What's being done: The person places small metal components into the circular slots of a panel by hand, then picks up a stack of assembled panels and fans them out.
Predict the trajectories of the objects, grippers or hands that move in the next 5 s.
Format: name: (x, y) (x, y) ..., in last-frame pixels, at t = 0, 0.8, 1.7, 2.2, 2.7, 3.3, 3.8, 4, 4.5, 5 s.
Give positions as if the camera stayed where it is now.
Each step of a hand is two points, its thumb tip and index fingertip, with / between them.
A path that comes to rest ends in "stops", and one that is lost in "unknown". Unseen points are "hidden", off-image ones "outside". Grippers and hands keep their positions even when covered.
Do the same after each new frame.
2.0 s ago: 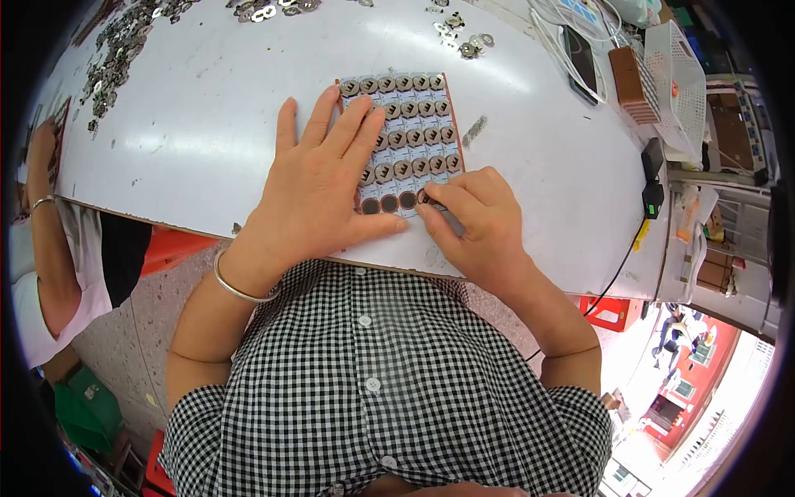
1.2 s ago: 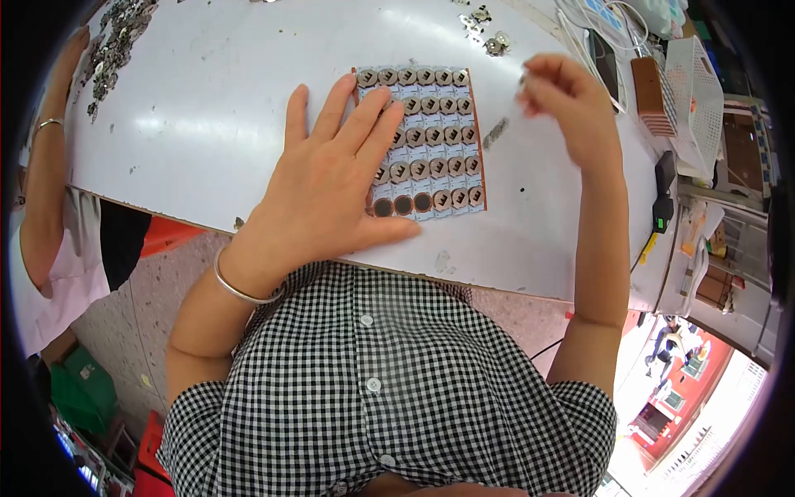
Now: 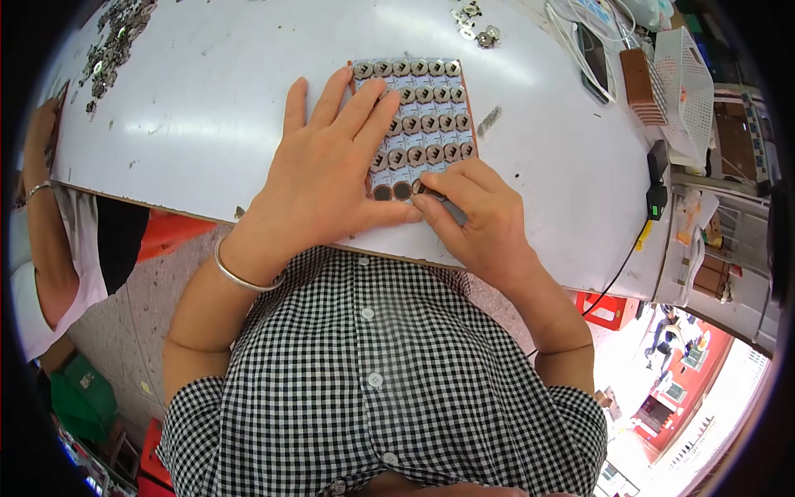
small round metal clip: hidden (522, 94) (496, 128) (400, 191) stops
small round metal clip: hidden (498, 68) (498, 68) (498, 68) (498, 68) (498, 68) (498, 68) (490, 72) (514, 91) (509, 87)
left hand: (406, 206)/(387, 97) (402, 212)/(386, 98) (388, 218)/(389, 98) (388, 209)/(397, 113) (396, 212)/(396, 112) (396, 218)/(395, 112) (393, 219)/(391, 112) (394, 219)/(392, 113) (395, 218)/(393, 112) (402, 196)/(405, 103)
right hand: (428, 195)/(429, 181) (535, 62)/(532, 53) (506, 135)/(499, 124) (415, 189)/(412, 186) (415, 193)/(417, 177) (510, 76)/(512, 67) (511, 80)/(513, 66) (497, 81)/(501, 68) (546, 73)/(543, 63) (518, 96)/(518, 85)

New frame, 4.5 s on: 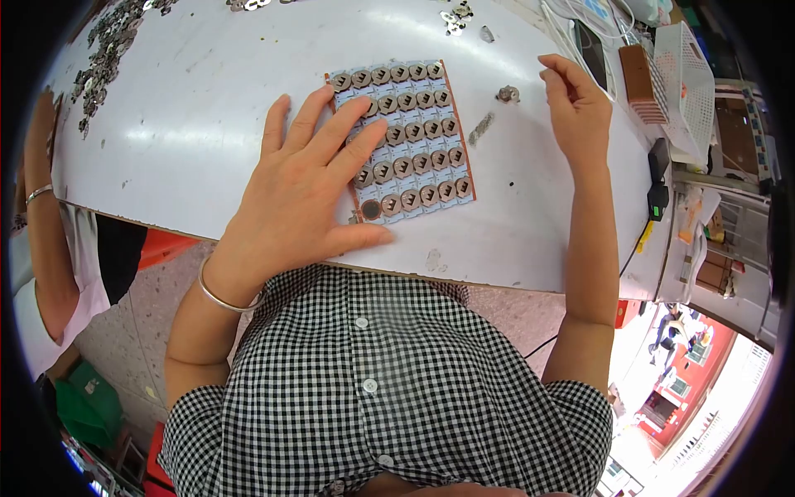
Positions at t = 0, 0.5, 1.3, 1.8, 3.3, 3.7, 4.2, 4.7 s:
small round metal clip: (507, 94) (502, 91) (507, 84) (480, 104) (412, 196) (385, 201) (382, 199) (377, 198)
left hand: (384, 233)/(378, 124) (389, 211)/(389, 115) (479, 32)/(460, 31) (460, 105)/(457, 90) (340, 135)/(337, 71) (378, 153)/(376, 80) (381, 151)/(377, 77) (382, 151)/(371, 76)
right hand: (540, 74)/(537, 64) (511, 100)/(512, 88) (515, 92)/(507, 86) (496, 112)/(486, 99) (417, 197)/(412, 184) (400, 201)/(398, 195) (392, 196)/(391, 187) (383, 213)/(386, 189)

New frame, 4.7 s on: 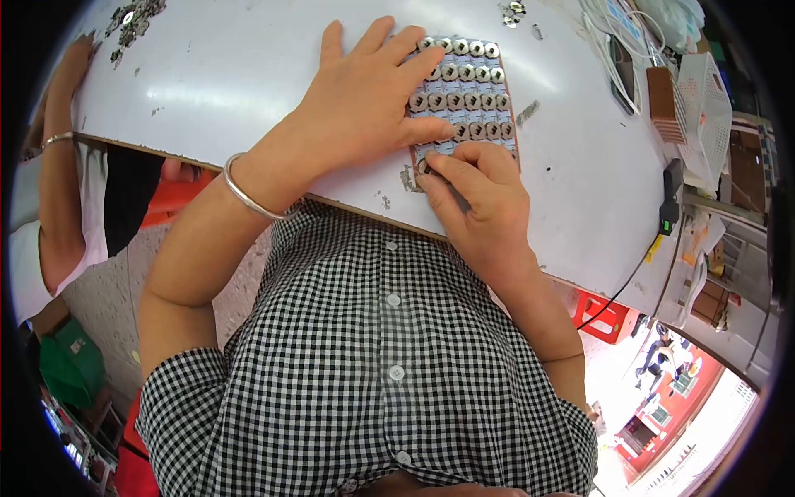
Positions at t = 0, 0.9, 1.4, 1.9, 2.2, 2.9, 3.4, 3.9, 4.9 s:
panel with round slots and metal clips: (463, 108) (664, 197) (638, 208) stops
stack of orange-edged panels: (665, 106) (665, 106) (665, 106) (665, 111) (667, 112) (698, 138) (559, 200) (547, 233) (550, 227)
left hand: (431, 125)/(431, 49) (486, 121)/(560, 21) (679, 90)/(656, 74) (681, 98)/(639, 86) (685, 109)/(659, 96) (708, 136)/(694, 126) (526, 238)/(595, 134) (535, 266)/(586, 105) (502, 301)/(581, 90)
right hand: (428, 184)/(436, 160) (674, 219)/(670, 208) (701, 165)/(690, 172) (684, 115)/(672, 120) (683, 117)/(667, 121) (713, 160)/(696, 139) (545, 258)/(623, 177) (515, 253)/(597, 177) (525, 272)/(602, 177)

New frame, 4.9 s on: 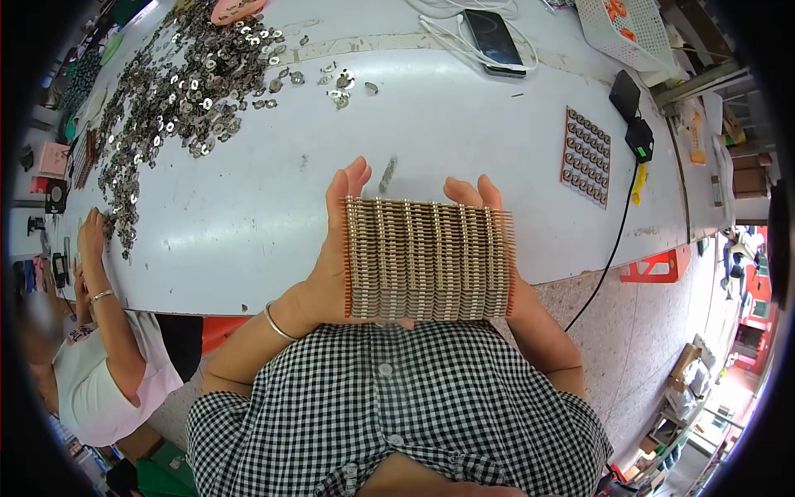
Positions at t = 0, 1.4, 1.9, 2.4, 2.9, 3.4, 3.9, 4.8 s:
left hand: (406, 336)/(344, 170) (402, 317)/(335, 166) (410, 309)/(332, 159) (403, 292)/(348, 168) (397, 277)/(364, 181) (390, 279)/(353, 183) (364, 280)/(334, 264) (363, 287)/(336, 274)
right hand: (425, 304)/(474, 181) (413, 307)/(491, 175) (410, 310)/(487, 171) (413, 285)/(484, 175) (431, 258)/(476, 178) (434, 238)/(459, 185) (439, 235)/(460, 181) (431, 249)/(451, 185)

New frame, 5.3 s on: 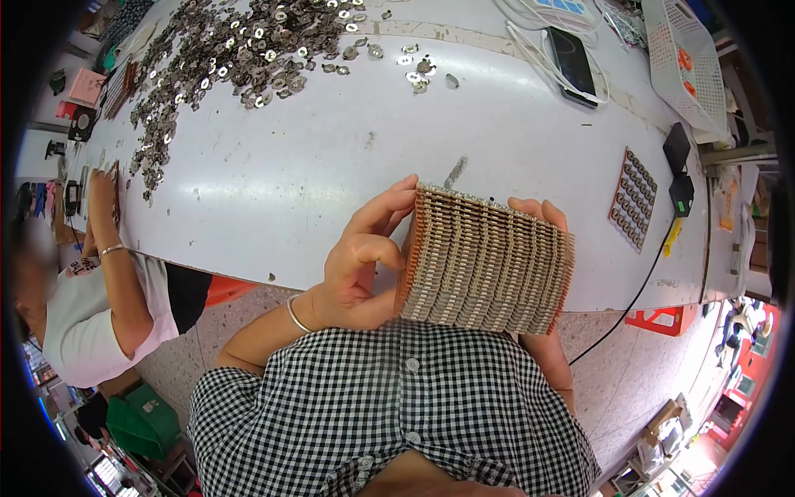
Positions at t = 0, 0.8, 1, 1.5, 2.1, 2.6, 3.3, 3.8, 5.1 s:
stack of orange-edged panels: (484, 260) (486, 257) (487, 259) (501, 192) (479, 212) (502, 194) (509, 198) (501, 200) (464, 222)
left hand: (423, 287)/(406, 266) (422, 271)/(424, 168) (428, 276)/(434, 178) (455, 258)/(429, 157) (447, 240)/(420, 173) (471, 265)/(431, 149) (478, 241)/(463, 134) (480, 223)/(459, 138) (442, 252)/(441, 177)
right hand: (490, 263)/(527, 200) (495, 243)/(522, 205) (496, 251)/(522, 201) (500, 255)/(519, 150) (488, 215)/(484, 176) (520, 245)/(509, 171) (551, 237)/(520, 169) (555, 227)/(521, 175) (515, 251)/(502, 197)

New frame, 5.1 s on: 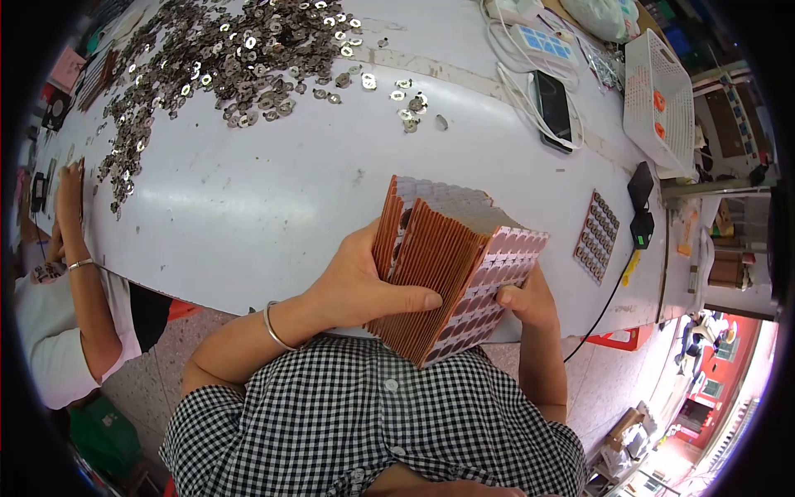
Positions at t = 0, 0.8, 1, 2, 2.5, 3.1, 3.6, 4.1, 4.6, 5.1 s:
left hand: (436, 301)/(433, 226) (435, 268)/(428, 213) (433, 266)/(423, 213) (413, 242)/(400, 189) (395, 243)/(355, 195) (423, 321)/(435, 259) (420, 321)/(430, 262) (422, 320)/(426, 264) stops
right hand: (496, 295)/(481, 241) (514, 281)/(498, 240) (515, 278)/(499, 239) (513, 272)/(500, 243) (510, 267)/(497, 242) (511, 264)/(502, 237) (517, 265)/(505, 239) (517, 266)/(507, 242) (523, 275)/(512, 249) (526, 276)/(514, 249)

